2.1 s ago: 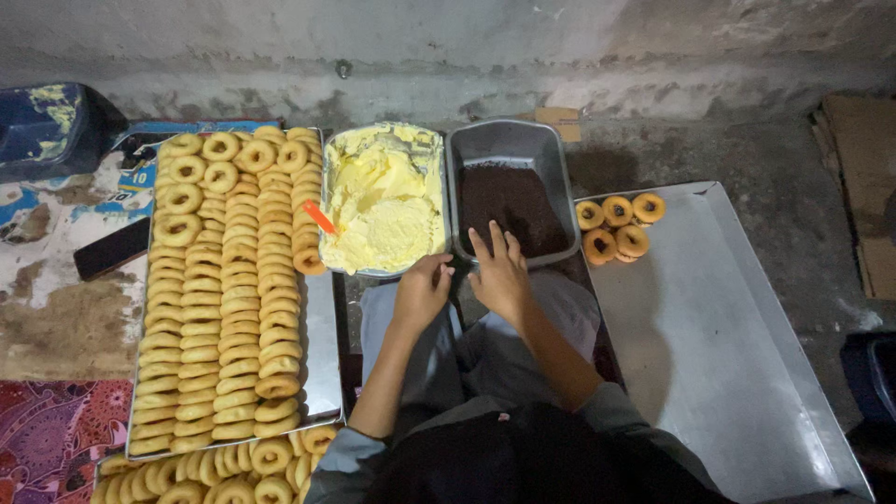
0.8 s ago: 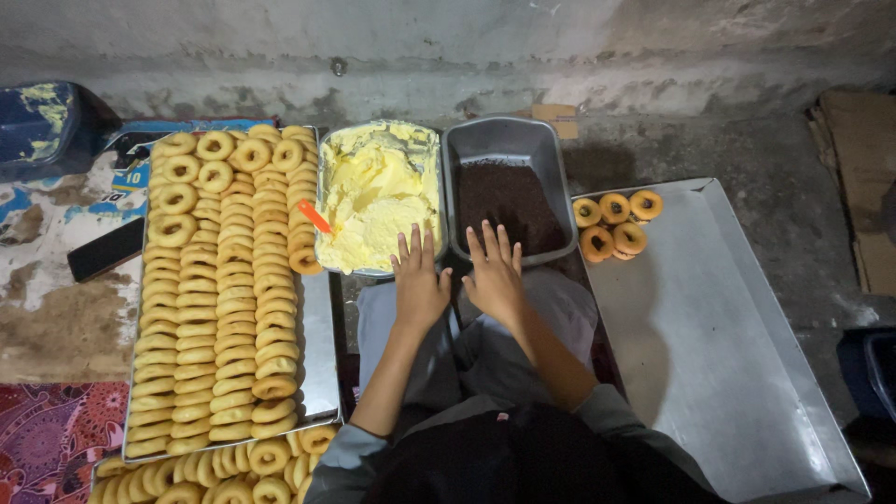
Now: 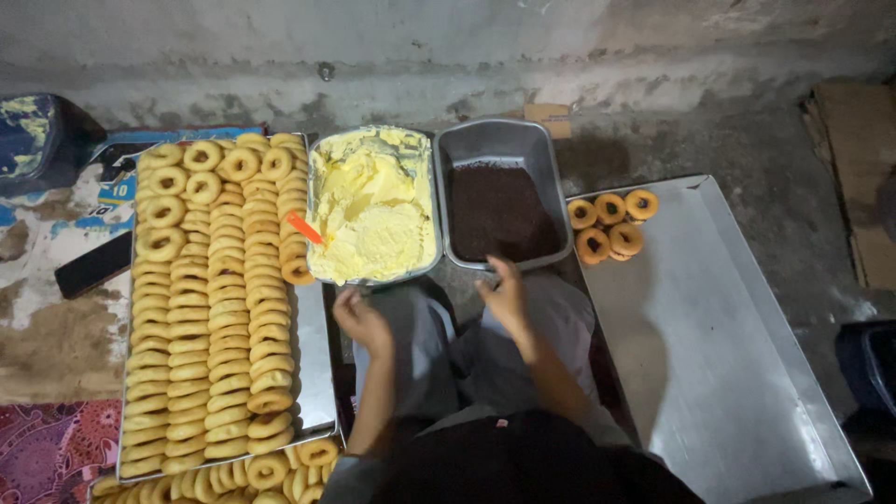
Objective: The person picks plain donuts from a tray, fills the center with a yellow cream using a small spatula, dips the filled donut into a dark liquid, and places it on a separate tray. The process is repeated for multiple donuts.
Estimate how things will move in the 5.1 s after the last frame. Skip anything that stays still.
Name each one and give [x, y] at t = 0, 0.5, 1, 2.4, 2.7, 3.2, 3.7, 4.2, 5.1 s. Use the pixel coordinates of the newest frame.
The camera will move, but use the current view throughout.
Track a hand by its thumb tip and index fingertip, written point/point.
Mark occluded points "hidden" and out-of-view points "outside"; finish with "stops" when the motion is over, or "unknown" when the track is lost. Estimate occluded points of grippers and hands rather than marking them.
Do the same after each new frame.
tub of yellow cream: [372, 206] [366, 204] [366, 207] [356, 214] stops
gray tub of chocolate sprinkles: [503, 193] [496, 196] [495, 196] [490, 206] stops
golden ring donut: hidden hidden hidden [409, 329] [362, 333] [367, 325] [361, 251] [341, 281] [340, 291]
golden ring donut: hidden hidden hidden [373, 347] [362, 357] [363, 332] [341, 327] [347, 316] [346, 317]
left hand: [353, 296]/[348, 286] [345, 286]/[359, 270] [351, 289]/[367, 279] [352, 348]/[350, 342] [340, 341]/[356, 334] [344, 326]/[349, 300] [311, 317]/[339, 310] [316, 321]/[343, 303] [318, 314]/[342, 294]
right hand: [475, 275]/[492, 254] [510, 250]/[501, 248] [509, 250]/[501, 246] [408, 321]/[402, 311] [372, 352]/[363, 336] [385, 297]/[375, 293] [364, 275]/[355, 265] [353, 308]/[344, 295] [359, 305]/[348, 292]

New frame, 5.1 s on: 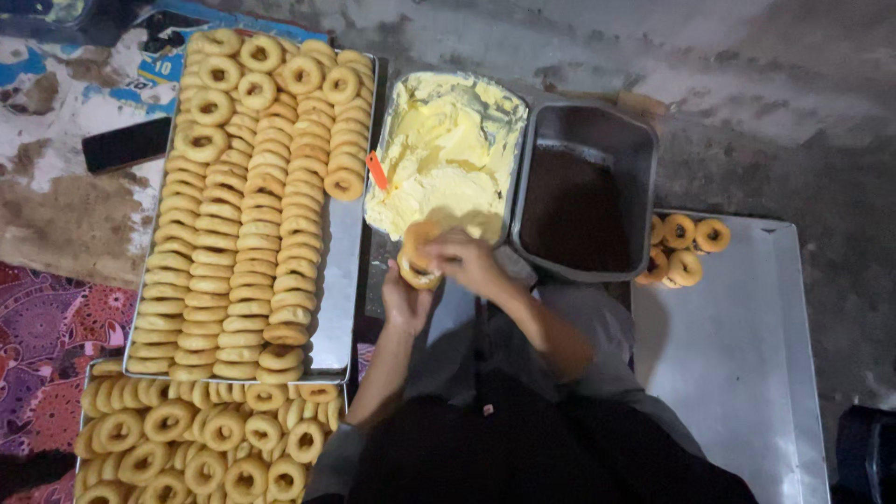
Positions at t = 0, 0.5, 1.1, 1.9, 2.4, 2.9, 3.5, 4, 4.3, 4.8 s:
golden ring donut: [424, 245] [459, 263] [467, 254] [460, 235] [557, 236] [601, 239] [700, 239] [745, 247] stops
golden ring donut: [417, 269] [441, 260] [441, 280] [414, 278] [522, 246] [562, 231] [701, 244] [745, 253] [750, 254] hidden
left hand: [390, 259]/[418, 244] [427, 260]/[434, 249] [416, 268]/[444, 254] [387, 274]/[407, 259] [505, 242]/[519, 234] [550, 226]/[557, 225] [590, 224]/[581, 206] [553, 226]/[552, 209] [530, 255]/[529, 237] [330, 318]/[313, 315]
right hand: [440, 265]/[433, 249] [463, 273]/[464, 261] [466, 290]/[457, 270] [454, 253]/[449, 235] [561, 251]/[561, 235] [613, 242]/[608, 230] [704, 250]/[706, 236] [734, 248]/[759, 246] [661, 322]/[685, 317] [612, 398]/[622, 396]

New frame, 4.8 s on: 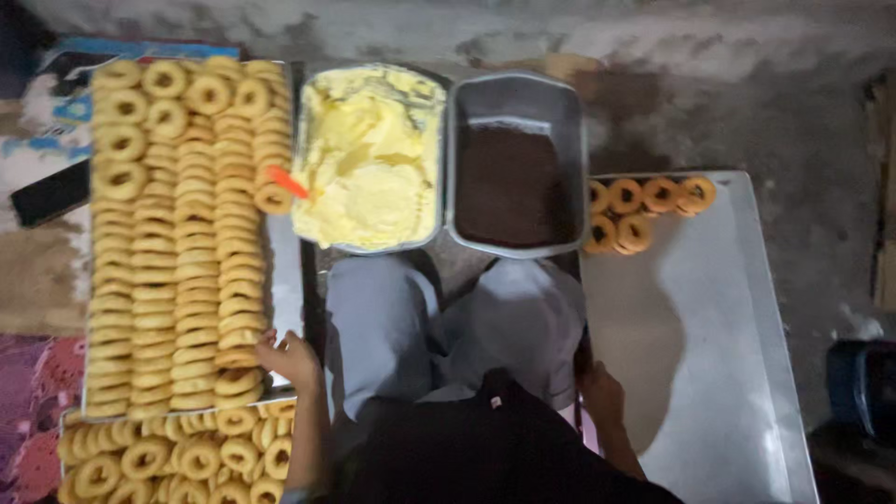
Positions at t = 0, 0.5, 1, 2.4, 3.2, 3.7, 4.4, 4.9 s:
golden ring donut: hidden hidden [301, 287] [362, 221] [518, 217] [517, 197] [743, 219] [724, 202]
golden ring donut: hidden hidden [294, 296] [350, 276] [485, 213] [511, 210] [740, 228] [728, 207]
left hand: [287, 329]/[269, 329] [277, 175]/[266, 153] [286, 291]/[269, 290] [317, 276]/[339, 260] [475, 219]/[476, 211] [489, 201]/[506, 196] [443, 230]/[434, 210] [276, 341]/[229, 348]
right hand: [580, 368]/[590, 365] [609, 355]/[635, 347] [415, 290]/[415, 266] [361, 249]/[352, 236] [525, 222]/[524, 213] [532, 203]/[548, 180] [748, 213]/[739, 212] [745, 194]/[769, 215]

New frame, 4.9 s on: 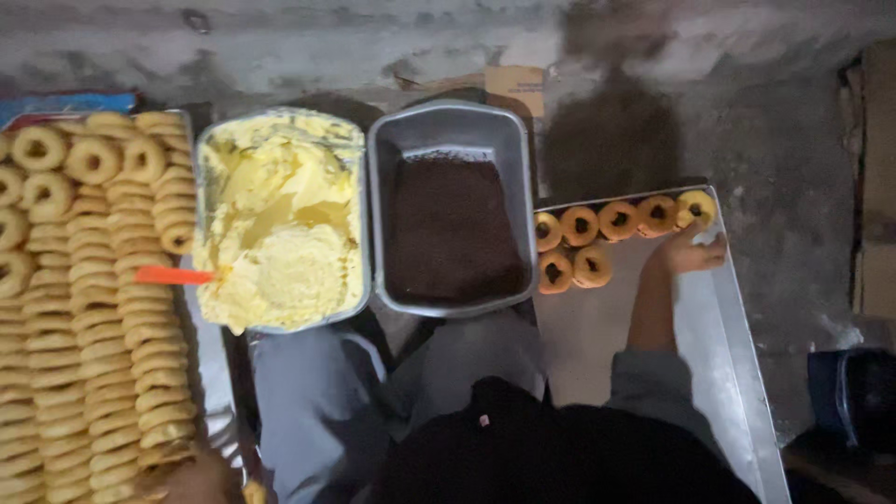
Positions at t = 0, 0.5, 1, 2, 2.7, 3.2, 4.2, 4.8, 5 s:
golden ring donut: hidden [176, 474] [243, 376] [251, 283] [267, 265] [250, 279] [197, 309] [223, 319] [220, 306]
golden ring donut: hidden [177, 490] [229, 413] hidden hidden [208, 390] [211, 358] [235, 351] [241, 346]
left hand: [207, 424]/[155, 439] [192, 445]/[170, 482] [237, 383]/[229, 374] [383, 422]/[381, 417] [424, 402]/[426, 394] [209, 367]/[241, 359] [202, 334]/[239, 321] [227, 337]/[252, 313] [233, 333]/[257, 313]
right hand: [712, 206]/[737, 227] [407, 300]/[403, 290] [280, 368]/[279, 333] [293, 288]/[277, 283] [320, 245]/[306, 230] [287, 277]/[271, 272] [256, 301]/[236, 286] [268, 317]/[251, 310] [263, 313]/[249, 302]

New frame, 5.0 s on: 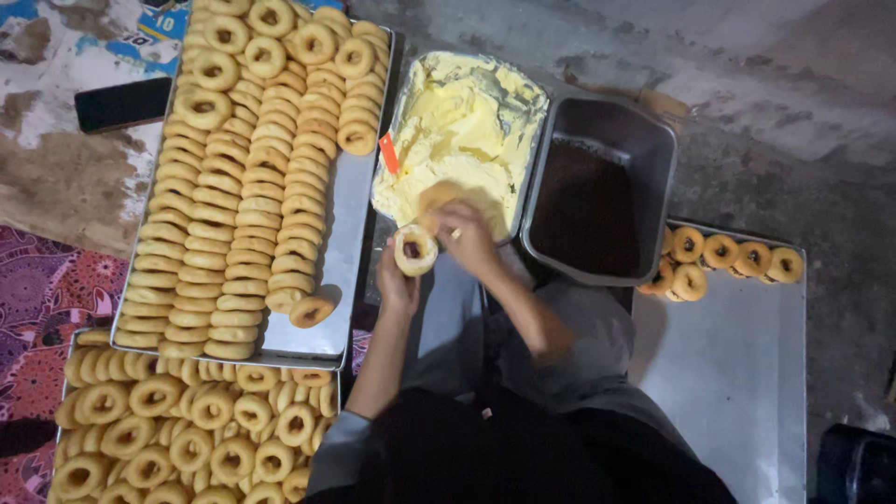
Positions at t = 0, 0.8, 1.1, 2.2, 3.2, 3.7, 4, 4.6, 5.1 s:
golden ring donut: [440, 206] [488, 236] [583, 246] [678, 314] [645, 317] stops
golden ring donut: [414, 251] [490, 253] [569, 229] [684, 322] [642, 329] hidden hidden hidden hidden
golden ring donut: hidden hidden hidden hidden [373, 287] [430, 228] [450, 196] [455, 199] [467, 196]
golden ring donut: hidden hidden hidden hidden [357, 299] [388, 279] [392, 258] [397, 249] [397, 256]
left hand: [387, 241]/[407, 232] [465, 243]/[480, 229] [552, 233]/[552, 222] [435, 259]/[438, 245] [366, 312]/[333, 295] [362, 259]/[376, 257] [373, 259]/[380, 237] [391, 251]/[387, 239] [376, 238]/[406, 232]
right hand: [438, 230]/[433, 215] [503, 259]/[497, 246] [586, 244]/[584, 241] [687, 309]/[688, 308] [423, 298]/[423, 273] [431, 250]/[426, 231] [447, 221]/[443, 206] [460, 219]/[454, 207] [479, 207]/[481, 189]

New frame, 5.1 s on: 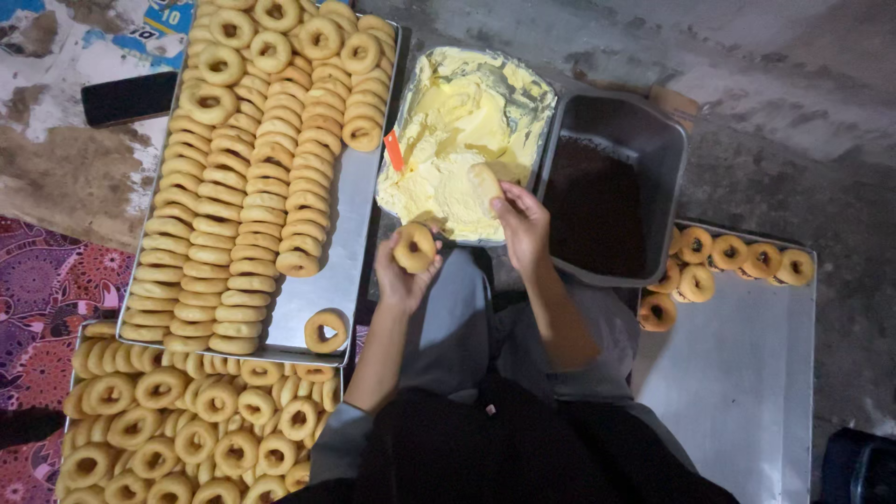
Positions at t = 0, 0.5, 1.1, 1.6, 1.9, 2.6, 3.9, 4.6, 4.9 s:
golden ring donut: [486, 188] [473, 184] [482, 198] [585, 219] [631, 233] [698, 243] [724, 286] stops
golden ring donut: [413, 248] [422, 240] [433, 242] [533, 250] [583, 238] [697, 251] [732, 297] hidden hidden
golden ring donut: hidden hidden hidden hidden hidden hidden [453, 257] [433, 214] [417, 244]
golden ring donut: hidden hidden hidden hidden hidden hidden [432, 284] [414, 250] [413, 257]
left hand: [392, 229]/[421, 223] [395, 234]/[415, 220] [409, 239]/[424, 225] [508, 243]/[521, 236] [571, 240]/[568, 231] [588, 223]/[582, 205] [416, 275]/[402, 269] [383, 237]/[414, 232] [386, 243]/[413, 232]
right hand: [496, 198]/[498, 181] [460, 208]/[457, 193] [467, 214]/[463, 199] [565, 235]/[576, 222] [631, 237]/[632, 230] [693, 258]/[691, 249] [460, 253]/[468, 232] [439, 235]/[429, 224] [436, 254]/[427, 242]

